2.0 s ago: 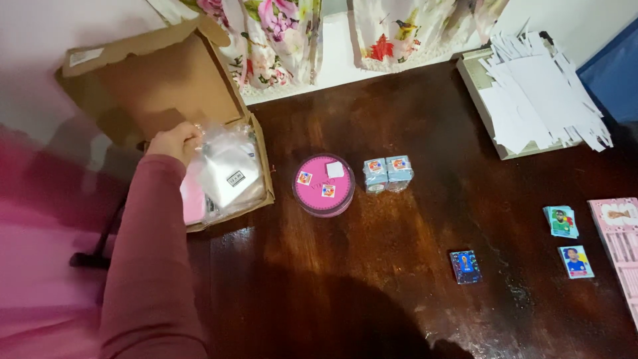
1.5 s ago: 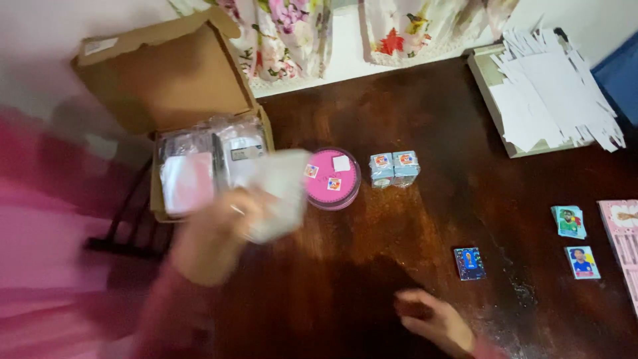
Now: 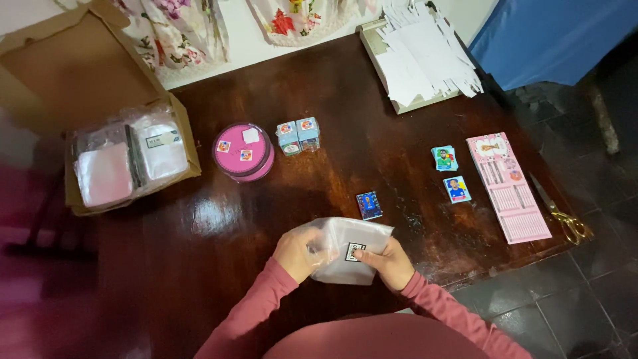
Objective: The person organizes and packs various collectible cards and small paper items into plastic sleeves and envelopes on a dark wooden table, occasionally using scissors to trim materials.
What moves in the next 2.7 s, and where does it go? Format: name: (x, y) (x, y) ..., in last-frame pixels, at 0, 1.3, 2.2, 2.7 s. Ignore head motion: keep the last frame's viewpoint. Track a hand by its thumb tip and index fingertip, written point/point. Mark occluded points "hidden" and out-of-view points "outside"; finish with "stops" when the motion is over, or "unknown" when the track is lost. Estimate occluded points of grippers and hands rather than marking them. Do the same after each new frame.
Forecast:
labeled pack of clear plastic bags: (346, 250) (163, 150) (150, 153) (150, 153)
single clear plastic bag: hidden (138, 326) (296, 258) (378, 232)
left hand: (334, 253)/(325, 243) (139, 336)/(135, 339) (303, 273)/(301, 270) (334, 252)/(336, 246)
right hand: (357, 254)/(352, 241) (194, 157)/(194, 148) (323, 278)/(315, 261) (416, 207)/(409, 209)

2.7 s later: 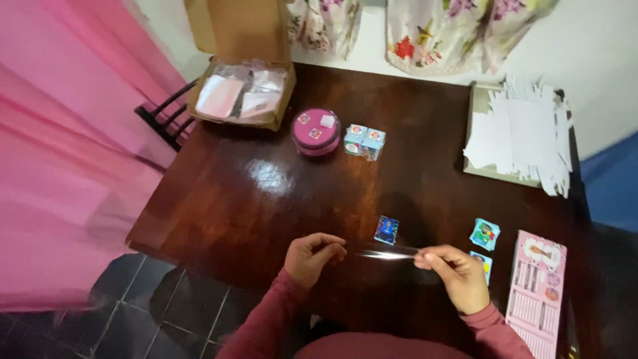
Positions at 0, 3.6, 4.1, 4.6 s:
single clear plastic bag: (382, 256) hidden hidden (408, 250)

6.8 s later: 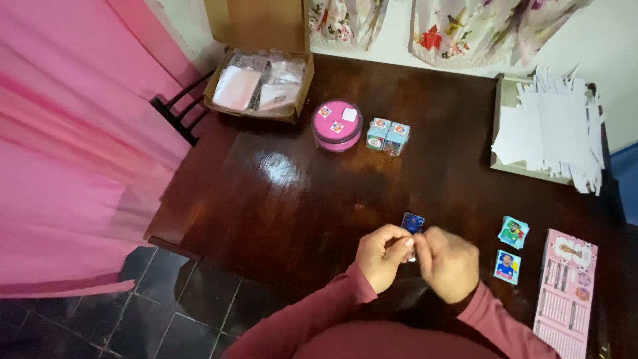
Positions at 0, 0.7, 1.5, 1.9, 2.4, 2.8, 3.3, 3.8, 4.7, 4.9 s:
single clear plastic bag: (412, 256) (425, 266) (428, 256) (429, 252) (439, 266) (431, 265) (410, 239) (415, 245) (416, 264) (421, 258)
left hand: (407, 243)/(411, 242) (417, 251)/(416, 250) (426, 255)/(428, 248) (413, 240)/(415, 241) (432, 250)/(428, 250) (424, 250)/(423, 246) (377, 210)/(371, 214) (371, 231)/(374, 233) (376, 228)/(380, 224) (376, 228)/(378, 224)
right hand: (405, 244)/(414, 251) (434, 259)/(438, 251) (427, 248)/(434, 254) (448, 236)/(450, 246) (446, 249)/(455, 258) (442, 249)/(445, 255) (446, 267)/(443, 264) (458, 263)/(457, 251) (464, 268)/(463, 262) (468, 266)/(468, 262)

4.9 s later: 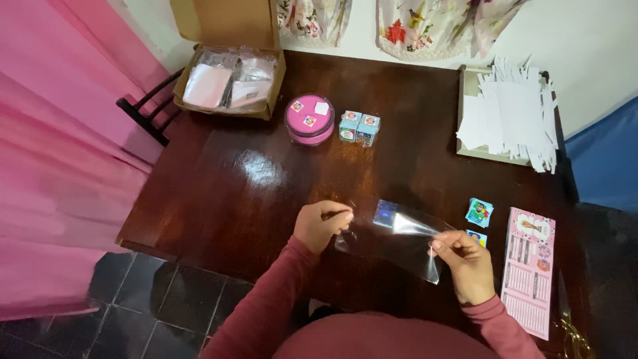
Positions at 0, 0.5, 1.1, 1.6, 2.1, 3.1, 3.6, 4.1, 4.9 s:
single clear plastic bag: (392, 240) (387, 239) (386, 254) (372, 252) (372, 252) (396, 260) (393, 253) (387, 255) (389, 260)
left hand: (348, 214)/(350, 211) (346, 211)/(341, 219) (356, 232)/(353, 228) (223, 184)/(226, 181) (358, 247)/(360, 212) (395, 255)/(388, 244) (390, 244)/(389, 236) (386, 243)/(391, 238) (379, 260)/(388, 254)
right hand: (436, 245)/(436, 241) (427, 248)/(426, 243) (416, 251)/(424, 228) (407, 251)/(404, 228) (399, 247)/(399, 225) (404, 255)/(404, 247) (408, 253)/(408, 245) stops

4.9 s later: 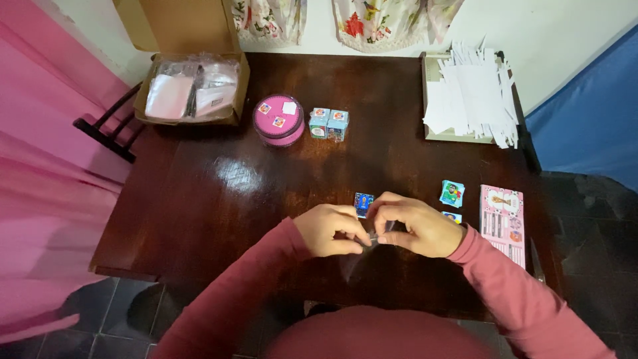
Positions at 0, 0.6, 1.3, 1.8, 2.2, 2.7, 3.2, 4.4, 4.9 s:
single clear plastic bag: (366, 252) (355, 248) (360, 247) (365, 232) (369, 220) (353, 234) (353, 229) (338, 207) (341, 219)
left hand: (356, 254)/(364, 246) (348, 262)/(339, 251) (358, 248)/(354, 237) (371, 257)/(366, 243) (359, 234)/(370, 206) (338, 235)/(343, 229) (335, 229)/(331, 218) (330, 213)/(332, 208) (358, 200)/(358, 184)
right hand: (379, 244)/(385, 236) (377, 261)/(386, 252) (383, 264)/(376, 258) (385, 275)/(364, 248) (367, 253)/(351, 236) (364, 257)/(339, 245) (367, 256)/(344, 213) unknown

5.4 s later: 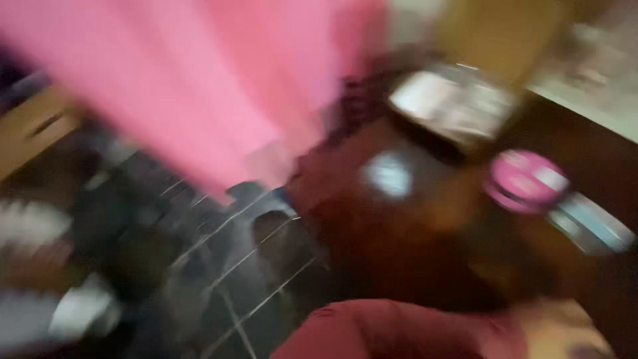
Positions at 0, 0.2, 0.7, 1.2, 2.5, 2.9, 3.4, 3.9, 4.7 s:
single clear plastic bag: (551, 348) (552, 358) outside outside outside outside hidden hidden (580, 344)
card stack with green-shirted player: outside outside outside outside outside outside hidden hidden (584, 355)
left hand: outside (562, 341)/(569, 337) outside outside outside outside outside outside outside/(589, 338)
right hand: outside/(588, 348) outside outside outside outside outside outside outside outside

